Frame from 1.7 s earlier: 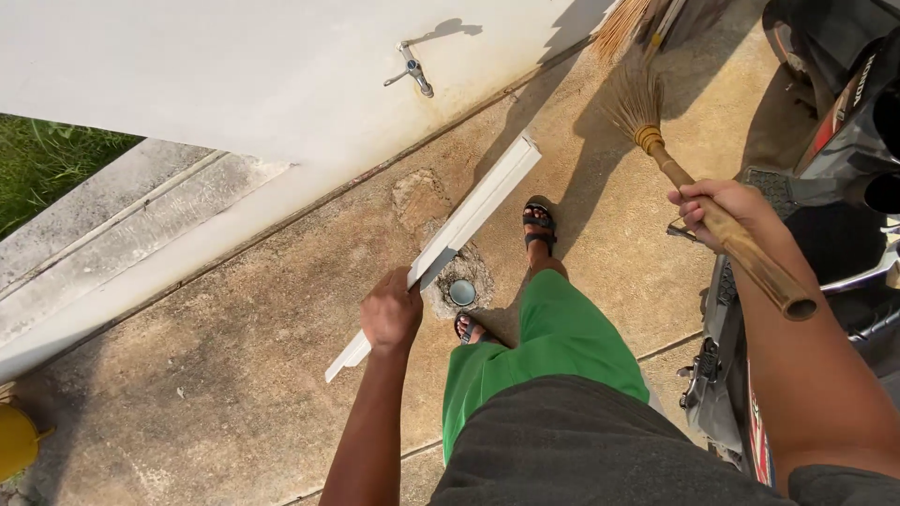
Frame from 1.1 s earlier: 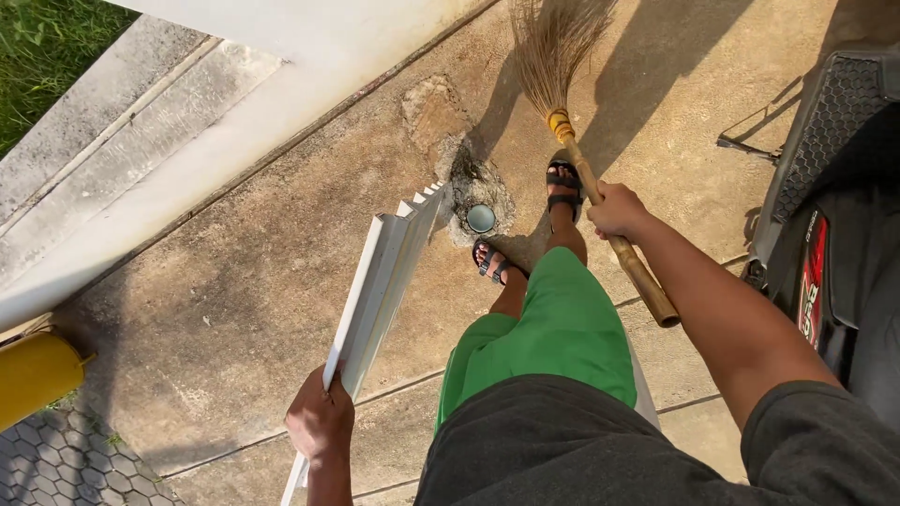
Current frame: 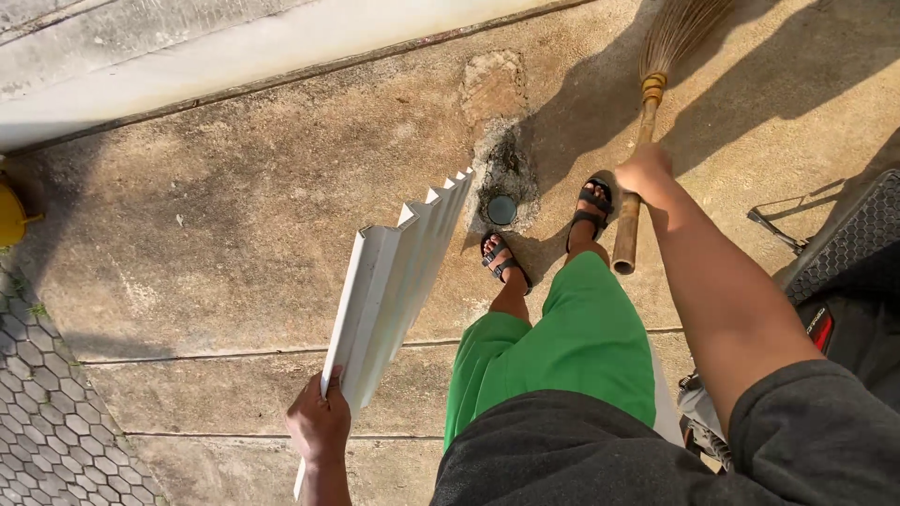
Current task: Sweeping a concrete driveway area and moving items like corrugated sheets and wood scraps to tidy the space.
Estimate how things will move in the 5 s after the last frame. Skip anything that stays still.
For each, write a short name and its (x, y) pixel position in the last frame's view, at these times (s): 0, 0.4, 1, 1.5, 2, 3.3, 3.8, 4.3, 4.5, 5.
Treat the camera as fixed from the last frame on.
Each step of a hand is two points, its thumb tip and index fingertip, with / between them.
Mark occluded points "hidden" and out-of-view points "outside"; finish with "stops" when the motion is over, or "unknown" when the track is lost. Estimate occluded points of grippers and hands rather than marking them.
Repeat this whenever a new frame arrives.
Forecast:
white corrugated sheet: (390, 295) (371, 322) (343, 339) (322, 350) (303, 369) (300, 382) (301, 394) (288, 397) (283, 402) (285, 391)
stick broom with bamboo handle and yellow binding: (648, 119) (554, 188) (420, 155) (629, 185) (515, 241) (482, 352) (530, 332) (550, 351) (490, 359) (539, 345)
left hand: (333, 374)/(337, 377) (324, 389)/(325, 391) (311, 414)/(313, 418) (280, 421)/(293, 439) (257, 426)/(287, 445) (274, 420)/(260, 436) (276, 420)/(260, 432) (272, 425)/(255, 433) (266, 430)/(255, 434) (274, 420)/(261, 430)
right hand: (616, 182)/(636, 171) (601, 268)/(604, 218) (498, 198)/(476, 157) (604, 235)/(610, 229) (560, 320)/(566, 305) (521, 415)/(522, 391) (525, 385)/(535, 369) (551, 415)/(571, 390) (500, 401)/(505, 391) (534, 406)/(556, 382)

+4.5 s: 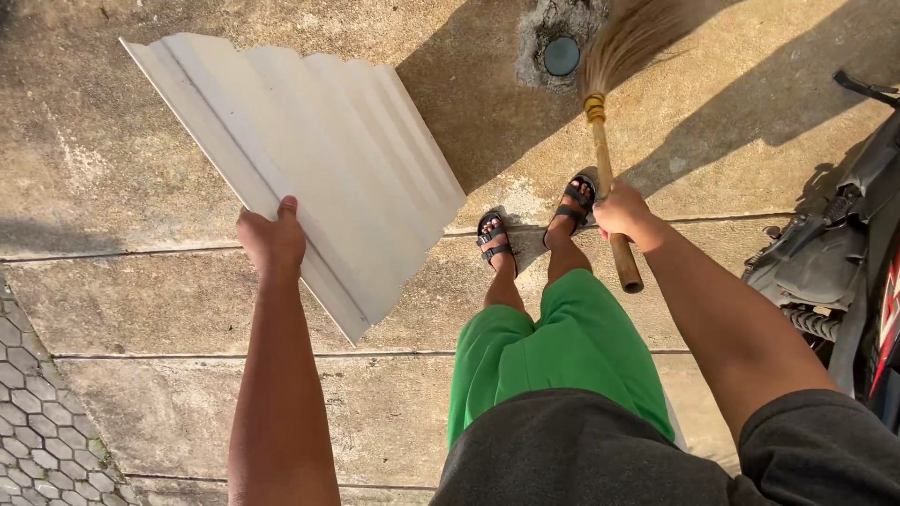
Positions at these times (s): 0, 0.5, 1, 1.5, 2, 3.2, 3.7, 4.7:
white corrugated sheet: (316, 166) (320, 152) (364, 133) (365, 118) (363, 118) (352, 116) (312, 87) (281, 34)
stick broom with bamboo handle and yellow binding: (600, 138) (707, 71) outside outside outside outside outside outside
left hand: (292, 198)/(271, 211) (305, 187)/(281, 207) (343, 179)/(320, 197) (346, 175)/(316, 192) (350, 174)/(321, 192) (345, 175)/(316, 189) (302, 113)/(269, 123) (252, 67)/(221, 77)
right hand: (599, 207)/(602, 201) (669, 182)/(699, 153) (837, 68)/(850, 51) (825, 90)/(829, 50) (805, 93)/(814, 42) (807, 66)/(818, 24) (782, 6)/outside outside

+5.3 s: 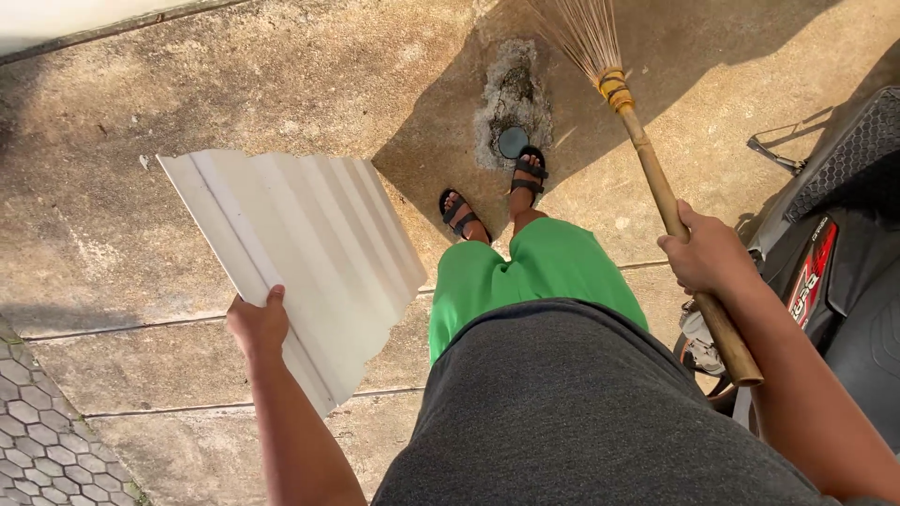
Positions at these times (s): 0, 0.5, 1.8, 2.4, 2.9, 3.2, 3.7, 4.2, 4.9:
white corrugated sheet: (302, 260) (315, 263) (234, 239) (203, 236) (99, 193) (90, 152) (229, 77) outside outside
stick broom with bamboo handle and yellow binding: (637, 135) (648, 143) (275, 75) (496, 48) (441, 95) (489, 90) (637, 115) (773, 151) outside
left hand: (280, 286)/(259, 287) (288, 287)/(266, 289) (209, 279)/(196, 285) (200, 282)/(190, 288) (87, 239)/(90, 250) (50, 196)/(74, 203) (155, 67)/(154, 63) outside outside
right hand: (655, 238)/(668, 208) (671, 232)/(669, 221) (318, 117)/(328, 112) (488, 121)/(498, 123) (475, 186)/(482, 185) (483, 160)/(491, 160) (631, 220)/(625, 214) (743, 225)/(728, 226) (783, 95)/(787, 63)

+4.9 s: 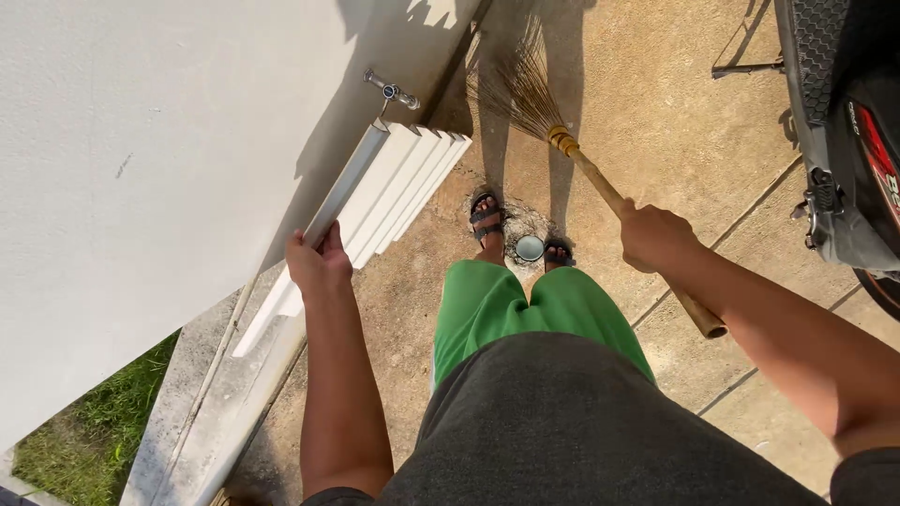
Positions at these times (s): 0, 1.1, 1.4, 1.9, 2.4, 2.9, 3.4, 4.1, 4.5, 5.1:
white corrugated sheet: (363, 218) (396, 115) stops
stick broom with bamboo handle and yellow binding: (588, 169) outside outside outside outside outside outside outside outside outside
worn stick broom and bamboo handle bundle: hidden outside outside outside outside outside (483, 44) (448, 61) stops
left hand: (297, 233)/(309, 223) outside outside outside outside outside (459, 31)/(445, 47) (439, 70)/(404, 83) (419, 82)/(404, 83) (423, 85)/(405, 100)
right hand: (648, 247)/(635, 202) outside outside outside outside outside outside outside outside outside

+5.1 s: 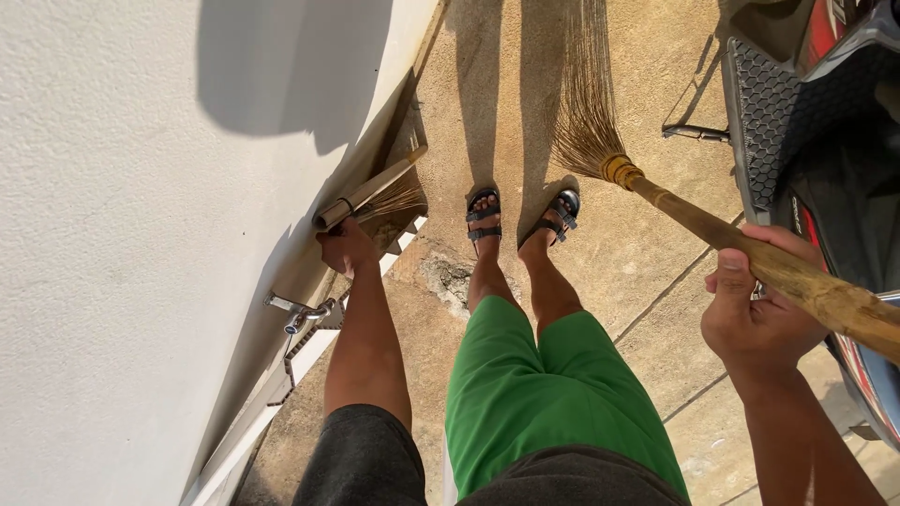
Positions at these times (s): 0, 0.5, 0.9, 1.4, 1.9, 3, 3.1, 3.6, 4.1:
stick broom with bamboo handle and yellow binding: (647, 190) (637, 176) (633, 177) (674, 176) (722, 150) (834, 43) (862, 23) (822, 54) (839, 75)
worn stick broom and bamboo handle bundle: (374, 190) (377, 191) (379, 187) (380, 196) (400, 169) (448, 135) stops
reddish-brown flat board: outside outside outside outside outside outside outside outside (517, 2)
left hand: (347, 219)/(330, 233) (353, 224)/(344, 239) (365, 209)/(354, 216) (359, 219)/(330, 238) (341, 176)/(342, 186) outside outside outside outside
right hand: (723, 257)/(750, 237) (722, 235)/(749, 220) (717, 238)/(742, 221) (720, 205)/(713, 186) (750, 170)/(734, 167) (828, 93)/(835, 75) (842, 80)/(853, 57) (809, 100)/(820, 79) (822, 96)/(823, 86)

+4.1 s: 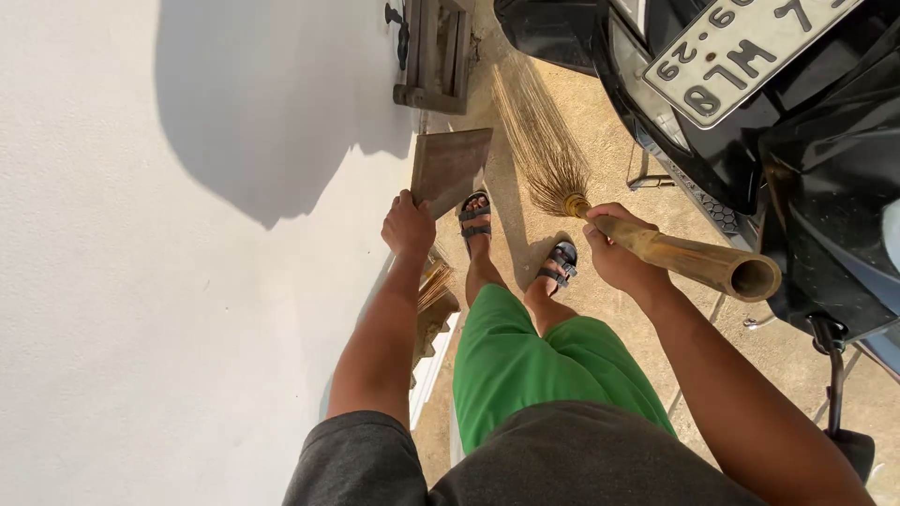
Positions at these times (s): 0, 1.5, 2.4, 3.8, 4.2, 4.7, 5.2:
stick broom with bamboo handle and yellow binding: (591, 214) (553, 199) (532, 98) (521, 45) outside outside (470, 33)
reddish-brown flat board: (449, 169) (410, 241) (403, 261) stops
dark wooden slatted frame: (436, 51) (436, 51) (436, 51) (437, 74) (426, 139) (446, 222) (437, 232)
left hand: (425, 203)/(413, 204) (370, 271)/(369, 270) (429, 174)/(420, 170) (449, 107)/(423, 105) (442, 169)/(412, 172) (459, 253)/(432, 252) (449, 266)/(422, 265)
right hand: (584, 229)/(587, 219) (545, 206)/(554, 205) (541, 102)/(548, 106) (536, 57)/(538, 50) outside outside (486, 31)/(486, 32)

